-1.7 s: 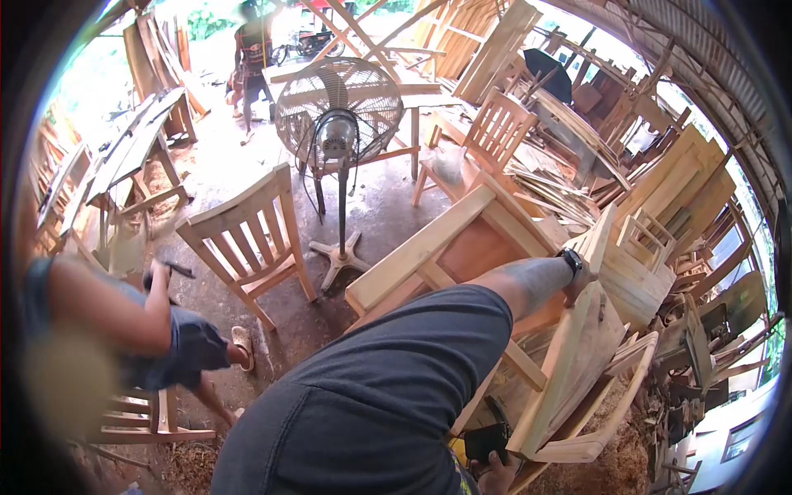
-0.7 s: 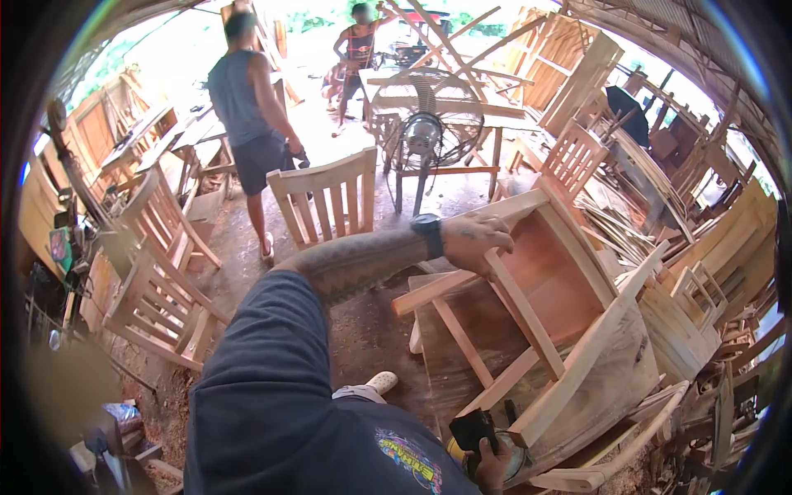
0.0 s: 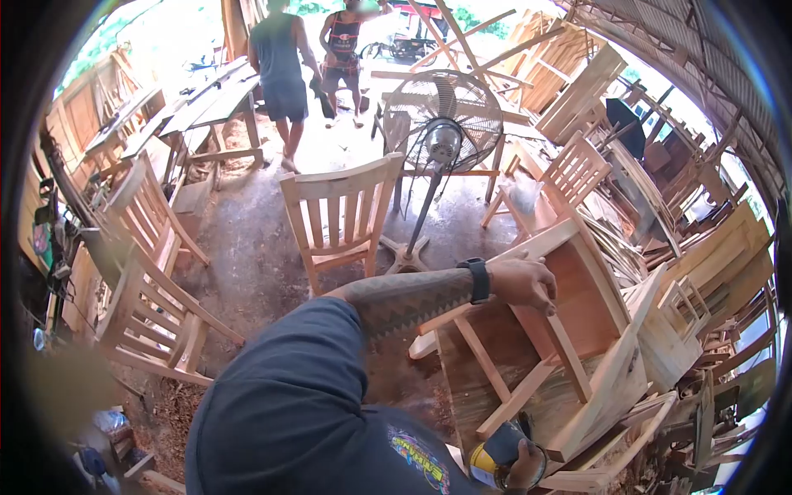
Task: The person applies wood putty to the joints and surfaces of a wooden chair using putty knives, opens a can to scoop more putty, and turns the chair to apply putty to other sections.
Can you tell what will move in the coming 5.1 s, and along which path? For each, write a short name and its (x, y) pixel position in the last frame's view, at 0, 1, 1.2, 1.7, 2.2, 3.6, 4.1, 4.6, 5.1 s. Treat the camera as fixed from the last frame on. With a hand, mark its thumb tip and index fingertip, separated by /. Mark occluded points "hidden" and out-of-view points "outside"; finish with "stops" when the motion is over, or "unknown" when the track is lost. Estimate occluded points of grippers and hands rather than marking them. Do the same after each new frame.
left hand: (549, 314)/(546, 298) (546, 315)/(541, 303) (547, 316)/(543, 303) (548, 313)/(544, 302) (558, 284)/(556, 291) (558, 298)/(552, 296) (551, 301)/(548, 297) stops

